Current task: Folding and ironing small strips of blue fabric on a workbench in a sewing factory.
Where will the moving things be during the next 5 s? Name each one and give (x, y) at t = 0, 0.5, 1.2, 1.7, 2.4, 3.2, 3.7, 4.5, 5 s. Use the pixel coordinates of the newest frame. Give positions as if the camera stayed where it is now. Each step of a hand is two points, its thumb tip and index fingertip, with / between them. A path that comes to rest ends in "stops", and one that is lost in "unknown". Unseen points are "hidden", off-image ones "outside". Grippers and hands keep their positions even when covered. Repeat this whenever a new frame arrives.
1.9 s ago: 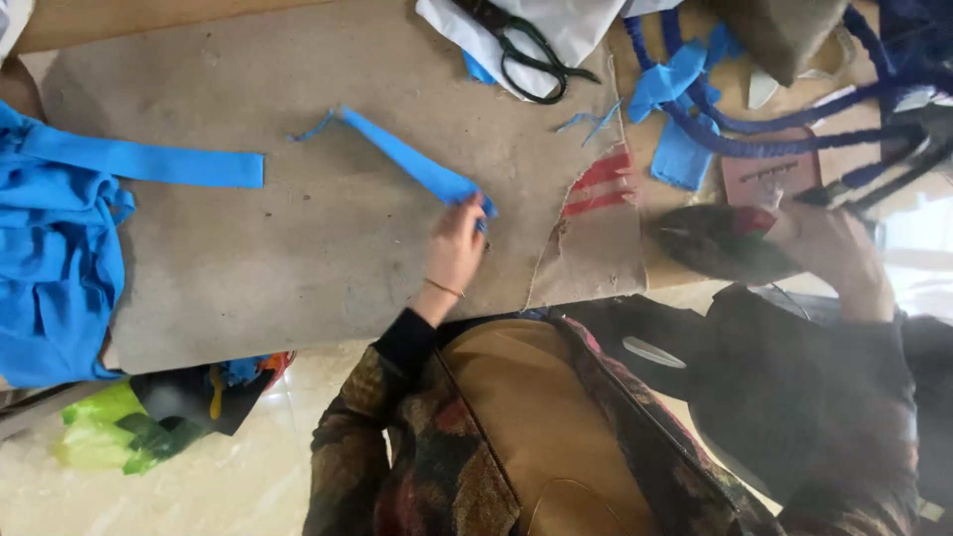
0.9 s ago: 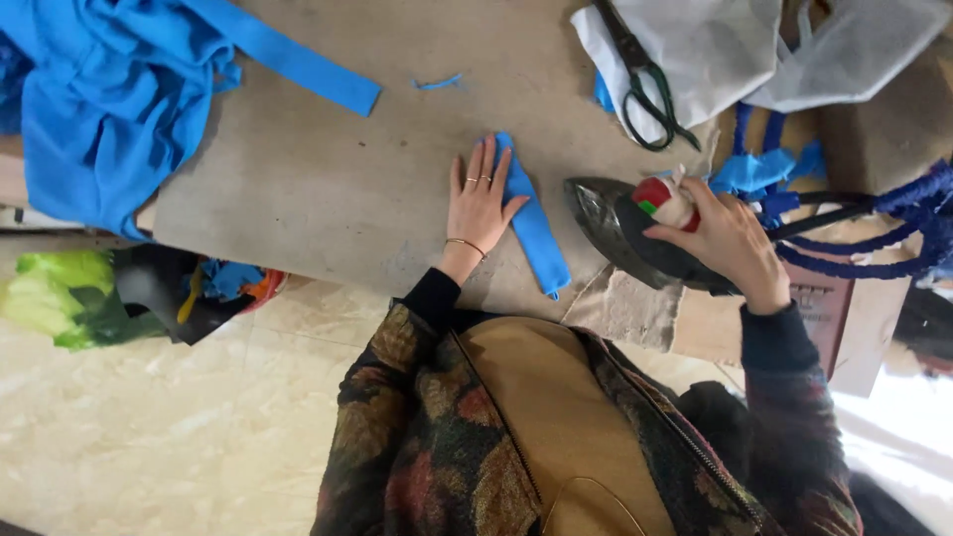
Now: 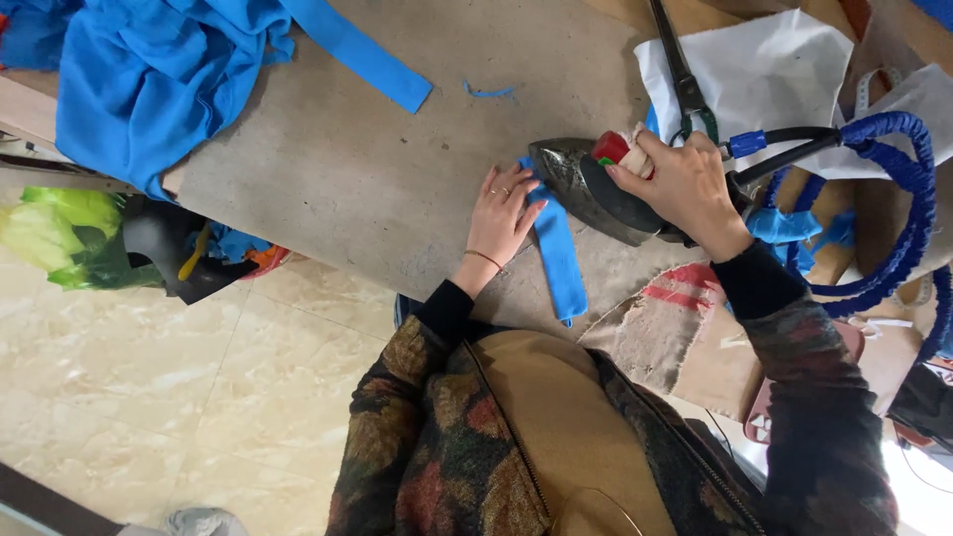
short blue fabric strip: (554, 241) (552, 239) (555, 236) (555, 236) (555, 236) (561, 239) (615, 133) (575, 147) (576, 144)
steam iron with red handle: (614, 186) (605, 175) (606, 172) (612, 177) (774, 316) (832, 382) (828, 379) (833, 379) (849, 384)
left hand: (546, 204)/(538, 183) (536, 206)/(537, 197) (517, 191)/(517, 189) (513, 187)/(511, 187) (524, 170)/(519, 156) (556, 164)/(547, 160) (591, 78)/(590, 81) (600, 235)/(610, 226) (534, 123)/(551, 117)
right hand: (613, 170)/(642, 148) (605, 166)/(634, 141) (606, 174)/(627, 134) (608, 174)/(630, 138) (764, 320)/(805, 282) (849, 385)/(870, 388) (836, 379)/(864, 387) (840, 386)/(898, 370) (635, 220)/(639, 218)

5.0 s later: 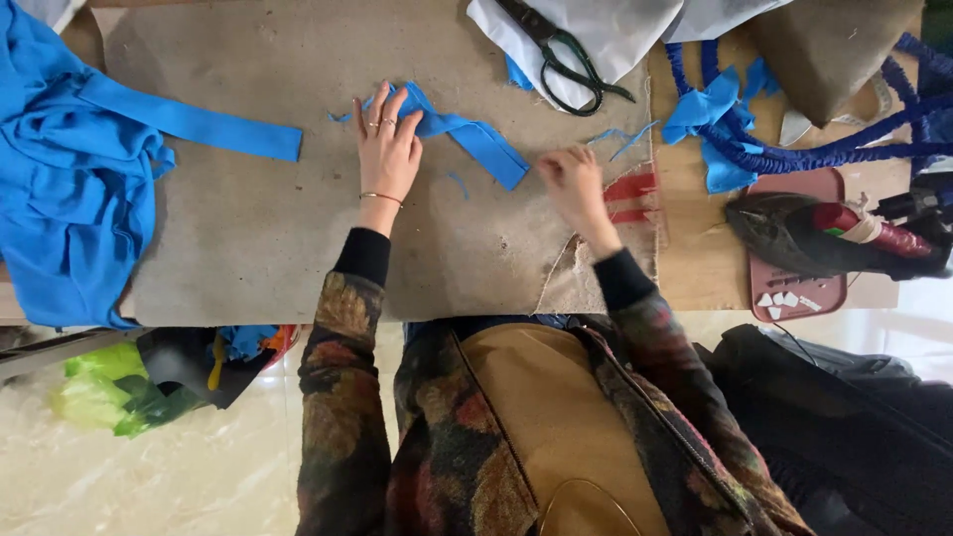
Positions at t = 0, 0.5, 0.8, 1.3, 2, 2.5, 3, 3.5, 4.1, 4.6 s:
short blue fabric strip: (451, 128) (474, 143) (491, 163) (488, 159) (485, 164) (481, 162) (479, 166) (476, 165) (431, 167) (468, 163)
steam iron with red handle: (822, 234) (822, 234) (822, 234) (822, 234) (817, 232) (696, 238) (619, 212) (591, 192) (501, 172) (540, 188)
left hand: (409, 127)/(419, 115) (423, 122)/(427, 121) (432, 167)/(433, 171) (435, 194)/(428, 157) (405, 168)/(398, 171) (400, 159)/(379, 140) (401, 167)/(381, 146) (394, 166)/(380, 146) (395, 165)/(371, 145) (397, 165)/(373, 141)
right hand: (543, 170)/(546, 166) (560, 162)/(568, 165) (579, 164)/(583, 150) (557, 191)/(567, 157) (818, 244)/(861, 210) (703, 216)/(723, 179) (606, 184)/(646, 172) (583, 185)/(616, 167) (486, 175)/(511, 144) (526, 186)/(547, 153)

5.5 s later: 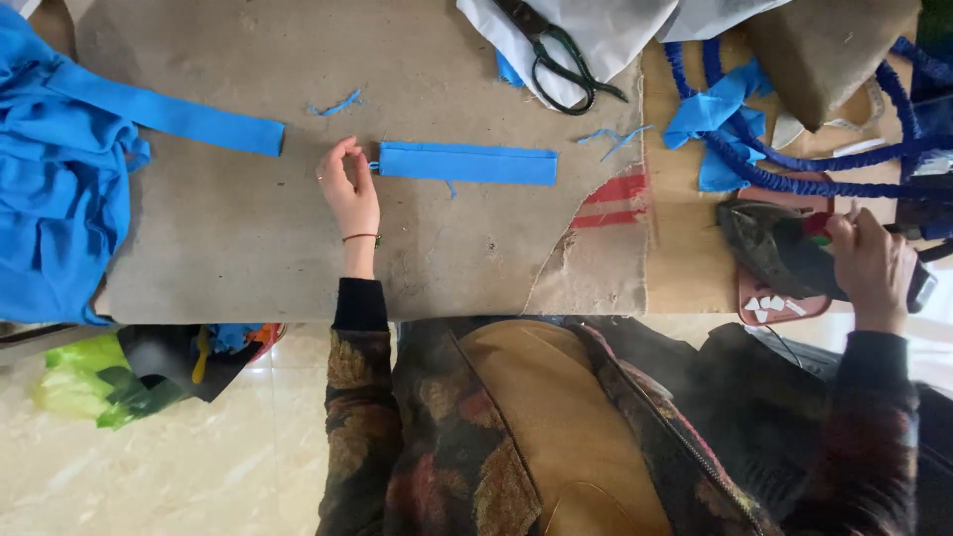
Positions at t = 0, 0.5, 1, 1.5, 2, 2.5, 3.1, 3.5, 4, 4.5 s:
short blue fabric strip: (468, 162) (472, 163) (417, 117) (414, 116) (414, 109) (415, 119) (415, 121) (416, 121) (417, 126) (424, 129)
large dark tailor scissors: (538, 31) (538, 31) (538, 31) (530, 35) (593, 139) (559, 232) (543, 227) (538, 219) (522, 207) (518, 199)
left hand: (356, 156)/(354, 142) (394, 164)/(375, 157) (348, 62)/(341, 31) (486, 196)/(489, 179) (487, 167)/(491, 168) (486, 187)/(490, 188) (486, 186)/(490, 189) (488, 188)/(491, 191) (493, 190)/(495, 194) (495, 196)/(500, 194)
right hand: (834, 217)/(846, 233) (582, 169)/(591, 142) (553, 125)/(558, 100) (566, 88)/(568, 43) (596, 212)/(597, 178) (586, 262)/(565, 251) (553, 253)/(554, 257) (552, 243)/(548, 243) (533, 239)/(531, 214) (531, 227)/(524, 215)

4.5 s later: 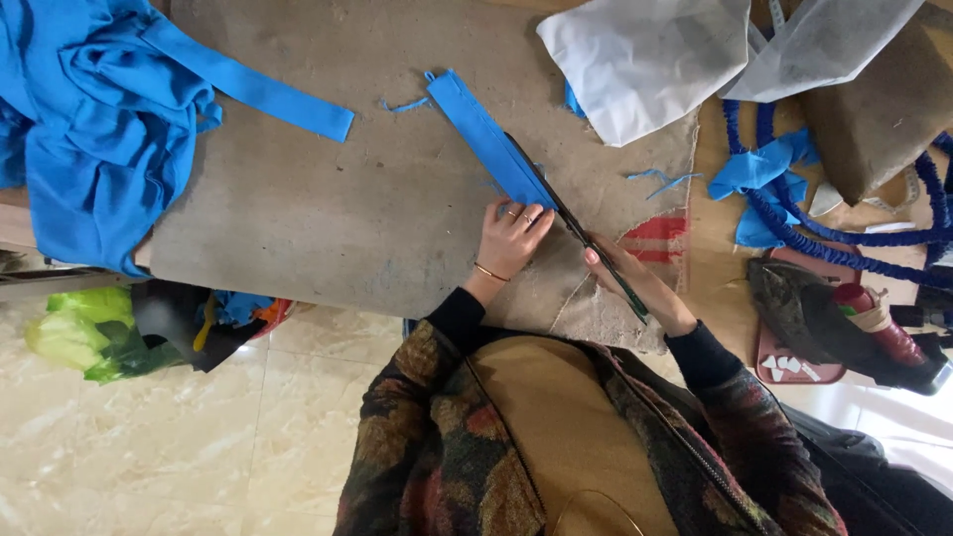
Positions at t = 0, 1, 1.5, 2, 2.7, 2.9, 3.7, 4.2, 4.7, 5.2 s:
short blue fabric strip: (490, 141) (494, 149) (495, 152) (499, 158) (499, 159) (499, 159) (498, 160) (496, 156) (487, 160) (488, 165)
large dark tailor scissors: (570, 222) (554, 201) (550, 195) (557, 208) (557, 210) (561, 214) (557, 210) (580, 199) (547, 217) (530, 206)
left hand: (546, 216)/(551, 214) (552, 218)/(554, 223) (551, 222)/(551, 229) (553, 223)/(552, 230) (554, 225)/(551, 232) (554, 226)/(553, 231) (553, 226)/(553, 232) (553, 229)/(552, 228) (512, 241)/(511, 237) (517, 250)/(514, 247)
right hand: (583, 251)/(572, 238) (561, 227)/(550, 220) (560, 214)/(548, 218) (555, 231)/(557, 217) (565, 233)/(561, 226) (561, 236)/(561, 225) (556, 228)/(555, 228) (586, 221)/(575, 239) (564, 226)/(555, 257) (532, 217)/(531, 241)

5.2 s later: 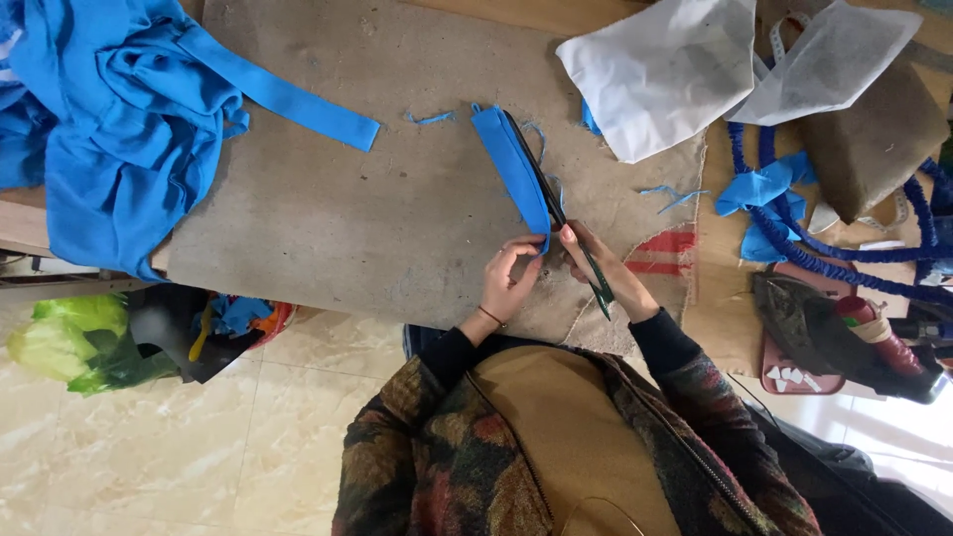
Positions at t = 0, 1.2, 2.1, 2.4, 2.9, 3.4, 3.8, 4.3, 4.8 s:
short blue fabric strip: (514, 173) (439, 237) (489, 223) (500, 218) (519, 215) stops
steam iron with red handle: (840, 337) (840, 337) (840, 337) (840, 337) (840, 337) (840, 337) (840, 337) (840, 337) (804, 327)
large dark tailor scissors: (558, 213) (633, 156) (633, 151) (633, 151) (633, 151) (633, 151) (642, 147) (642, 135) (642, 135)
left hand: (540, 256)/(537, 253) (457, 248)/(460, 227) (555, 206)/(545, 199) (565, 203)/(558, 195) (518, 269)/(500, 227) (482, 260)/(456, 223) (592, 252)/(593, 212) (590, 238)/(597, 206) (591, 235)/(596, 211)
right hand: (561, 223)/(556, 247) (619, 185)/(640, 152) (565, 224)/(574, 209) (580, 209)/(586, 209) (595, 216)/(605, 219) (620, 228)/(620, 212) (652, 209)/(666, 182) (819, 276)/(881, 252) (801, 319)/(816, 299)

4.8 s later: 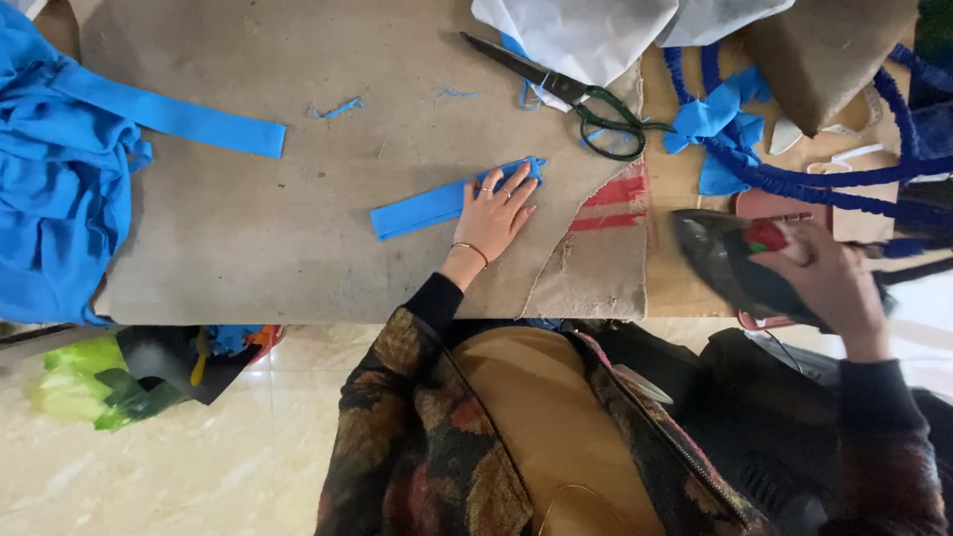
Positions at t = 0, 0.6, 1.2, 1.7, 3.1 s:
steam iron with red handle: (764, 268) (614, 224) (603, 219) (595, 210) (785, 258)
left hand: (532, 208)/(534, 181) (529, 202)/(534, 183) (521, 195)/(521, 179) (396, 216)/(380, 205) (351, 209)/(365, 205)
right hand: (760, 260)/(776, 235) (605, 209)/(639, 187) (592, 206)/(626, 175) (578, 199)/(616, 178) (809, 225)/(804, 214)

